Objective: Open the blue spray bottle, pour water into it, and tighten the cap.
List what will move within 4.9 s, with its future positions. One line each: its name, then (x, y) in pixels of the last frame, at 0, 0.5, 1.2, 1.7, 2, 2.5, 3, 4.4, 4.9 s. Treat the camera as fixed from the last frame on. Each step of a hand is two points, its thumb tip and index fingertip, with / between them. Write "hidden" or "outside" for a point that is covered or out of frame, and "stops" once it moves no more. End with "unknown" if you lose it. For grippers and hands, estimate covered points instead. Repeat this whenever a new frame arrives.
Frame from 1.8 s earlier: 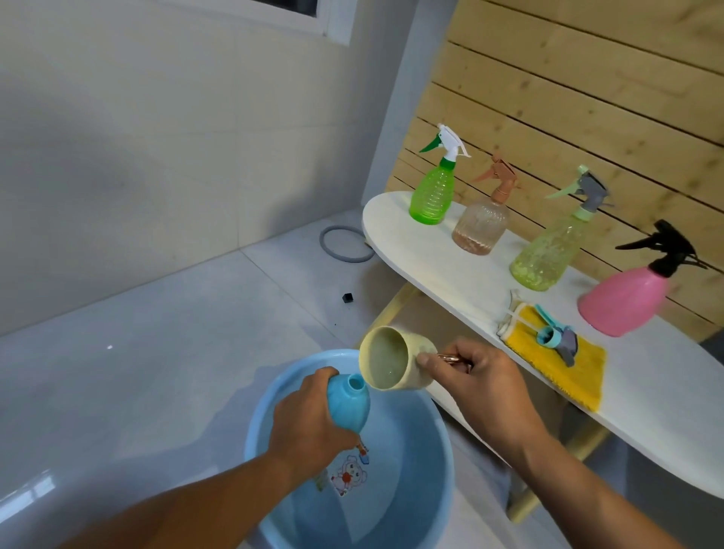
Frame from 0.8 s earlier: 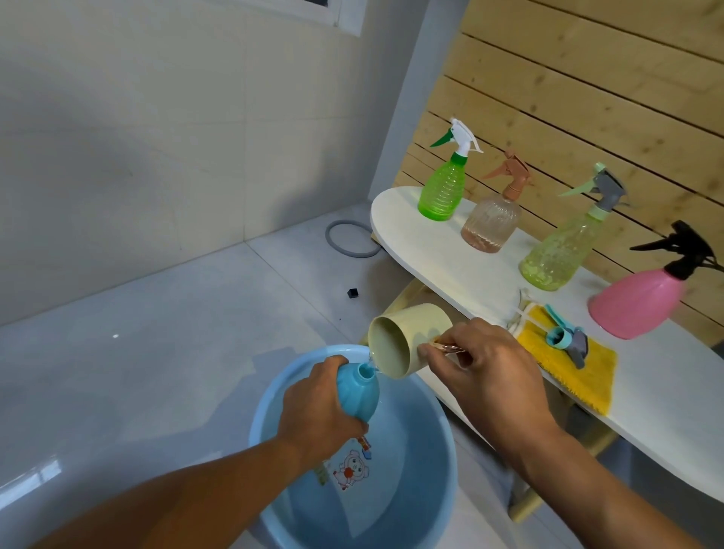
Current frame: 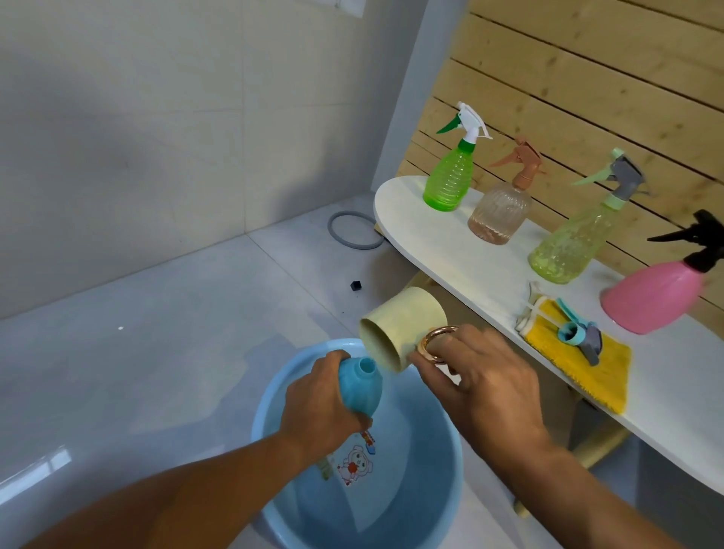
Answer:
blue spray bottle body: (360, 386) (338, 381) (329, 358) (325, 371) (333, 383) (359, 373) (362, 371) (369, 373) (368, 371)
cream mug with ring handle: (403, 328) (390, 389) (340, 405) (356, 384) (386, 359) (407, 322) (414, 319) (424, 308) (417, 306)
left hand: (376, 419)/(351, 358) (347, 417)/(334, 353) (337, 392)/(329, 333) (337, 407)/(324, 344) (347, 424)/(329, 356) (378, 416)/(354, 344) (380, 413)/(356, 344) (387, 412)/(363, 343) (386, 411)/(361, 342)
right hand: (417, 354)/(427, 357) (407, 401)/(409, 421) (328, 427)/(325, 428) (374, 397)/(371, 412) (415, 364)/(419, 386) (447, 329)/(465, 357) (451, 324)/(463, 341) (449, 327)/(457, 328) (439, 338)/(451, 333)

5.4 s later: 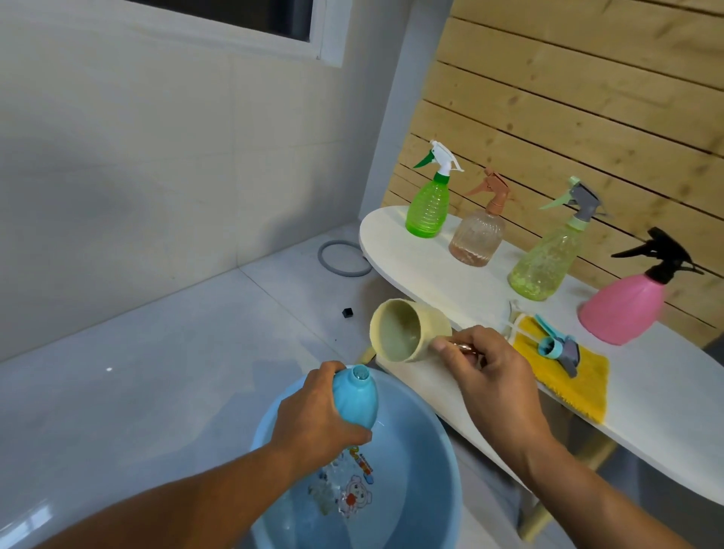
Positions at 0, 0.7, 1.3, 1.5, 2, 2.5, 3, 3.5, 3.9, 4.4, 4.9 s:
blue spray bottle body: (355, 397) (361, 388) (367, 346) (366, 341) (366, 339) (371, 332) (406, 329) (416, 339) (414, 341) (414, 340) (411, 350)
blue and gray spray head: (560, 348) (560, 348) hidden hidden hidden hidden (562, 353) (540, 334) (557, 209) (450, 232) (429, 281)
cream mug with ring handle: (407, 331) (416, 237) (388, 229) stops
left hand: (373, 435)/(349, 368) (375, 428)/(358, 362) (381, 384)/(366, 324) (379, 376)/(364, 318) (380, 374)/(365, 315) (386, 370)/(370, 308) (426, 368)/(400, 303) (438, 379)/(409, 310) (434, 380)/(410, 311) (438, 382)/(412, 307) (434, 386)/(417, 313)
right hand: (438, 338)/(442, 348) (464, 236)/(453, 259) (419, 230)/(414, 242) (419, 230)/(414, 243) (421, 230)/(416, 243) (457, 230)/(460, 244) (540, 319)/(569, 359) (532, 325)/(563, 338) (541, 209)/(566, 198) (427, 249)/(448, 211) (420, 305)/(422, 293)

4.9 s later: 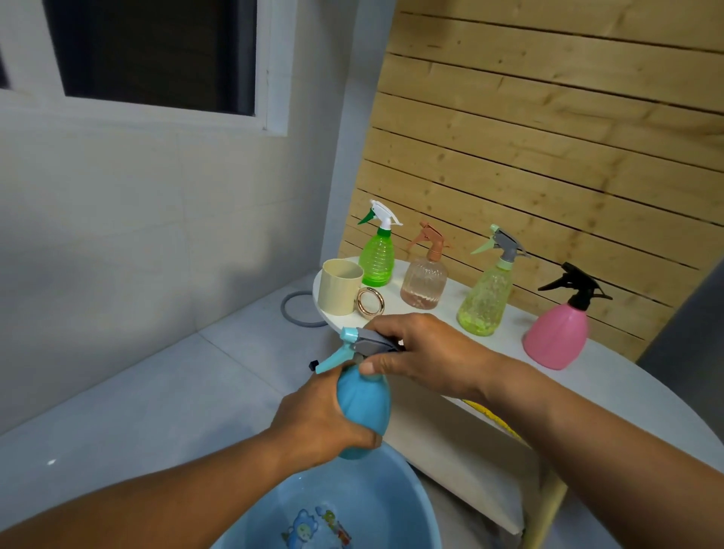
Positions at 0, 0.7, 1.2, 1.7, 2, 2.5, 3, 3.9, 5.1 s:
blue spray bottle body: (363, 408) (364, 411) (367, 398) (409, 321) (433, 321) (439, 327) (442, 332) (443, 330) (491, 302)
blue and gray spray head: (364, 344) (362, 351) (365, 320) (410, 257) (436, 264) (443, 271) (446, 272) (447, 270) (498, 248)
left hand: (387, 443)/(367, 369) (377, 439)/(375, 376) (378, 426)/(375, 364) (425, 347)/(406, 296) (450, 346)/(427, 299) (473, 345)/(427, 297) (468, 348)/(434, 289) (466, 352)/(426, 300) (515, 342)/(473, 278)
right hand: (362, 366)/(364, 353) (369, 370)/(346, 347) (356, 358)/(356, 316) (403, 282)/(408, 246) (431, 289)/(437, 249) (436, 288)/(451, 251) (439, 289)/(458, 251) (437, 286)/(461, 251) (487, 268)/(501, 268)

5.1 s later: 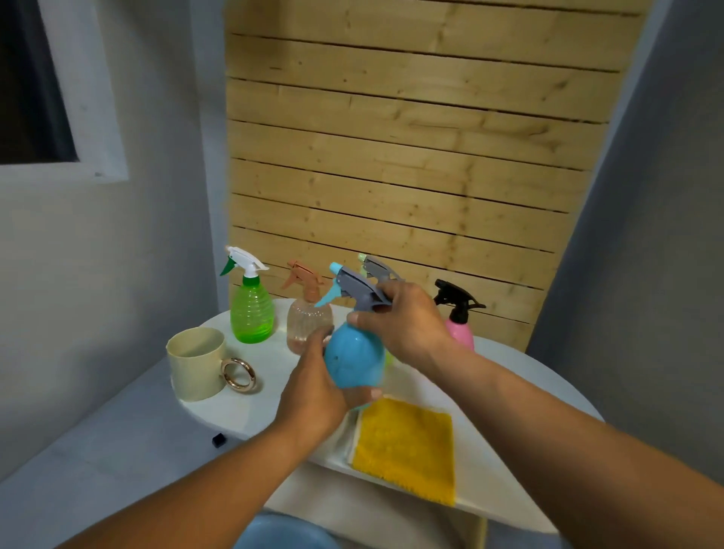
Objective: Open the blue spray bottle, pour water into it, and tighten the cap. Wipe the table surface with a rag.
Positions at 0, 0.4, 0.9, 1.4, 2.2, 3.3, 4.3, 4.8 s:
blue spray bottle body: (354, 358) (472, 339) (517, 371) (513, 376) (512, 374) (519, 370) stops
blue and gray spray head: (355, 289) (479, 261) (527, 304) (527, 315) stops
yellow rag: (404, 448) (404, 448) (404, 448) (404, 448) (404, 448) (398, 438) (498, 440) (542, 450)
left hand: (390, 394)/(341, 324) (476, 378)/(469, 326) (510, 404)/(514, 356) (515, 411)/(510, 361) (516, 411)/(504, 360) (328, 406)/(333, 368) (326, 399)/(340, 373) (348, 404)/(361, 380)
right hand: (347, 314)/(364, 309) (478, 286)/(492, 278) (529, 326)/(541, 315) (528, 333)/(536, 320) (529, 332)/(536, 319) (378, 444)/(382, 423) (480, 446)/(477, 410) (513, 433)/(521, 439)

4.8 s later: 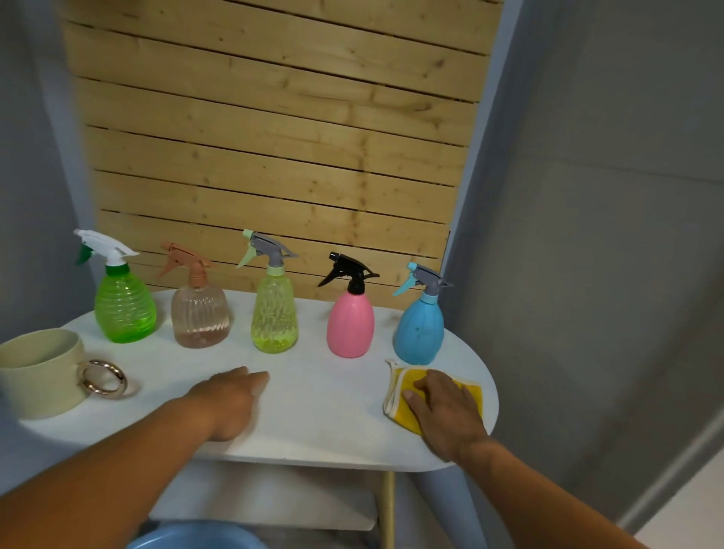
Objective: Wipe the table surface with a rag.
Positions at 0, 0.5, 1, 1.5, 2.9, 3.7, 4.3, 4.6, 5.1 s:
cream mug with ring handle: (43, 372) (43, 372) (43, 372) (65, 372) (45, 344) (58, 376) (43, 370) stops
yellow rag: (434, 400) (430, 403) (311, 402) (220, 390) (122, 406) (207, 416) (234, 414) (300, 416) (371, 415)
left hand: (248, 390)/(264, 363) (239, 366)/(263, 328) (126, 378)/(150, 298) (68, 388)/(48, 284) (53, 348)/(14, 257) (65, 389)/(31, 301) (154, 334)/(153, 284) (218, 386)/(221, 360) (210, 396)/(204, 402)
right hand: (409, 389)/(417, 393) (404, 395)/(428, 372) (274, 397)/(307, 368) (181, 383)/(222, 353) (45, 449)/(66, 386) (144, 436)/(170, 383) (186, 415)/(202, 378) (261, 413)/(268, 381) (337, 406)/(343, 378)

